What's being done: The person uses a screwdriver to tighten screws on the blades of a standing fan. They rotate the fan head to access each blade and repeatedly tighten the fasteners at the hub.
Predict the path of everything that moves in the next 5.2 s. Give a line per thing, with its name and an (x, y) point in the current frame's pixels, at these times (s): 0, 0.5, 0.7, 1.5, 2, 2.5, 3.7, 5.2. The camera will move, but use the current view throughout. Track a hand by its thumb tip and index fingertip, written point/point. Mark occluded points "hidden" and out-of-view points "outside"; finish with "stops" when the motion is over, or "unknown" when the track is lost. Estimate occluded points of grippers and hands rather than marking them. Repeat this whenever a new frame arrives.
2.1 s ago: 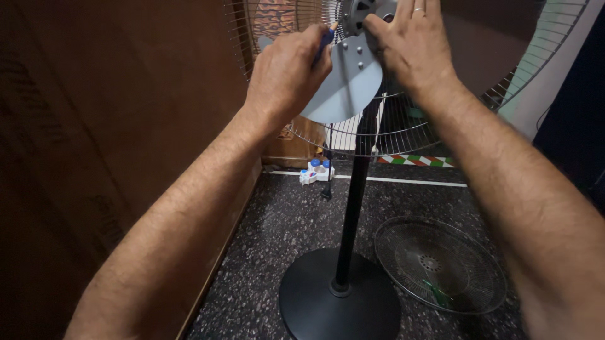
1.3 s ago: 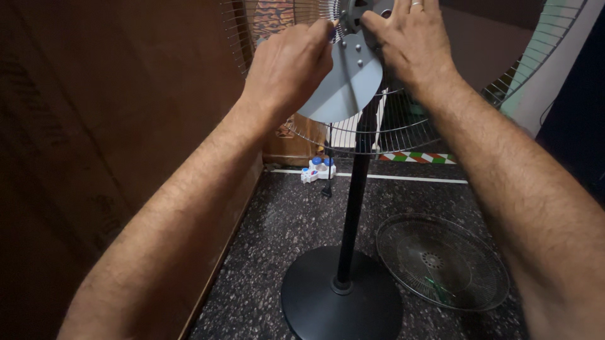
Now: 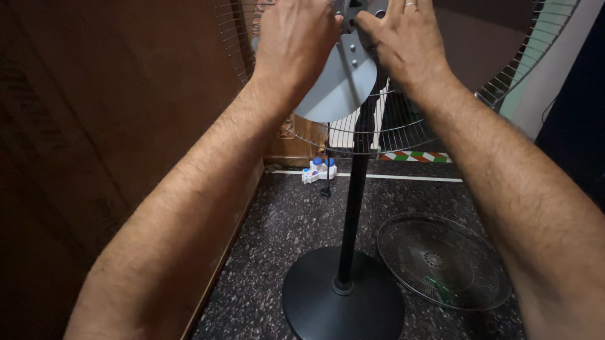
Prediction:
blue-handled screwdriver: (337, 18) (332, 19) (330, 19) (329, 19) (336, 24) (331, 20) (317, 54) (330, 25)
gray three-blade fan rotor: (379, 13) (379, 13) (379, 12) (380, 12) (376, 12) (378, 12) (376, 27) (380, 24)
left hand: (336, 18)/(325, 3) (338, 19)/(317, 23) (338, 20)/(315, 26) (338, 20)/(314, 24) (334, 22)/(321, 21) (305, 23)/(304, 34) (316, 68)/(299, 63) (320, 50)/(331, 52)
right hand: (384, 26)/(374, 20) (386, 29)/(371, 19) (383, 29)/(372, 20) (384, 30)/(375, 22) (374, 26)/(369, 20) (383, 26)/(370, 17) (393, 52)/(380, 15) (347, 88)/(339, 81)

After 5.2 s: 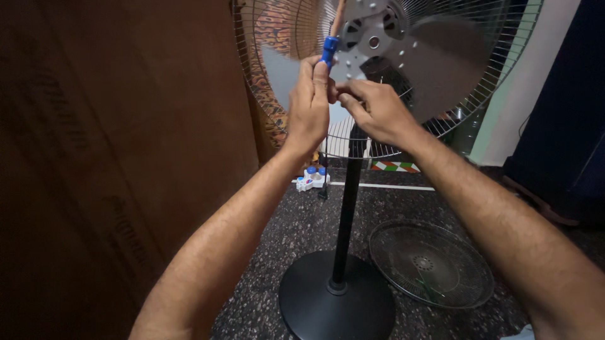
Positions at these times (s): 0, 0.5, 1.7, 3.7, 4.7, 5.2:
blue-handled screwdriver: (331, 42) (341, 55) (407, 99) (393, 95) (394, 85) (424, 83)
gray three-blade fan rotor: (373, 42) (373, 42) (376, 45) (377, 54) (383, 50) (383, 41)
left hand: (322, 64)/(331, 66) (328, 74)/(345, 82) (346, 82)/(330, 34) (347, 104)/(364, 44) (341, 101)/(364, 38) (381, 82)/(361, 14)
right hand: (344, 97)/(337, 92) (351, 99)/(339, 86) (398, 108)/(404, 117) (395, 113)/(389, 85) (401, 109)/(394, 83) (434, 106)/(429, 83)

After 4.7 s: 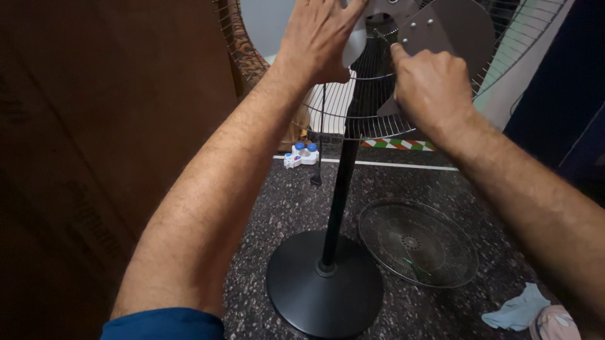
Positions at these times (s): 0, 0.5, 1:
blue-handled screwdriver: (397, 49) (435, 44) (485, 9)
gray three-blade fan rotor: (388, 4) outside outside
left hand: (335, 67)/outside (382, 45)/outside outside
right hand: (404, 77)/(397, 47) (445, 73)/(440, 46) (491, 37)/(492, 9)

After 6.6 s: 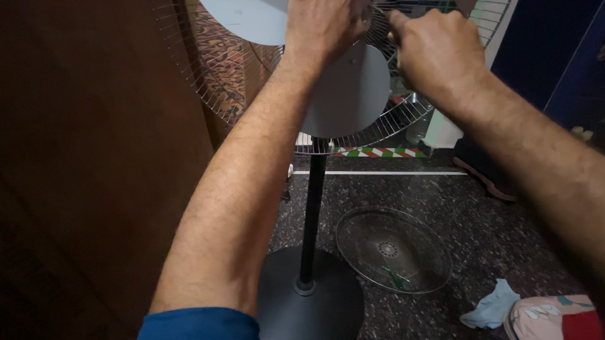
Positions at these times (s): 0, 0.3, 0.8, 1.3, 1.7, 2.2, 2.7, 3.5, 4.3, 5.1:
blue-handled screwdriver: (391, 18) (400, 26) (391, 17) (396, 50) (408, 43) (394, 19) outside outside outside outside
gray three-blade fan rotor: hidden hidden hidden (333, 8) (326, 5) (332, 11) outside stops
right hand: (408, 38)/(395, 16) (413, 39)/(391, 12) (408, 38)/(396, 14) (400, 69)/(400, 45) (416, 71)/(411, 40) (405, 48)/(398, 17) outside outside outside outside

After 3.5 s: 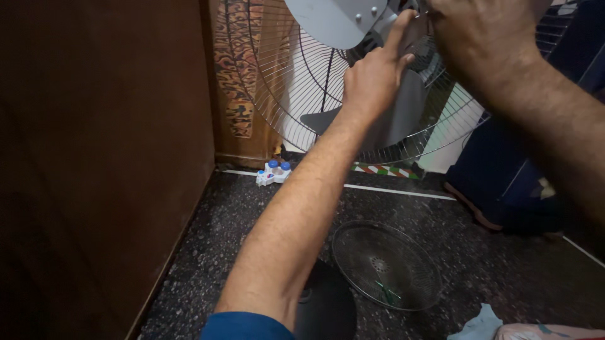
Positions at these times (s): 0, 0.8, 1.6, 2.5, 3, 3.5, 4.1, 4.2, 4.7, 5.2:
blue-handled screwdriver: (425, 6) outside outside outside outside outside outside outside outside outside
left hand: (411, 59)/(405, 9) (406, 54)/(409, 9) (402, 59)/(410, 9) (398, 61)/(408, 11) (399, 58)/(405, 11) (400, 61)/(408, 15) (403, 51)/(403, 10) stops
right hand: (453, 18)/(455, 19) (441, 3)/outside (446, 7)/outside (440, 7)/outside (428, 14)/outside (429, 16)/outside (432, 2)/outside (436, 1)/outside (439, 1)/outside (437, 0)/outside

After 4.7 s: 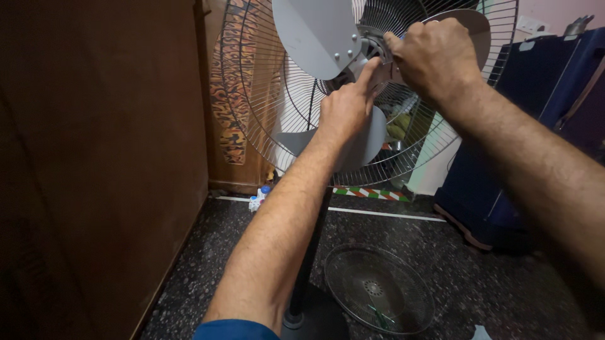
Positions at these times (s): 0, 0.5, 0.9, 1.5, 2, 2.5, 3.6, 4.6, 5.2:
blue-handled screwdriver: (392, 40) (396, 38) (388, 38) (381, 40) (384, 37) (384, 37) (424, 94) (383, 149) (378, 143)
gray three-blade fan rotor: (376, 62) (375, 63) (373, 61) (373, 61) (373, 61) (371, 61) (361, 76) stops
left hand: (375, 93)/(374, 56) (375, 93)/(373, 56) (376, 92)/(372, 54) (375, 91)/(372, 53) (374, 90)/(372, 53) (368, 92)/(369, 53) (333, 141)/(342, 95) (323, 139)/(327, 95) (325, 143)/(329, 98)
right hand: (399, 50)/(392, 32) (397, 50)/(388, 29) (392, 49)/(388, 29) (390, 52)/(393, 41) (394, 49)/(391, 40) (393, 45)/(385, 32) (423, 97)/(428, 70) (389, 155)/(383, 121) (390, 150)/(381, 123)

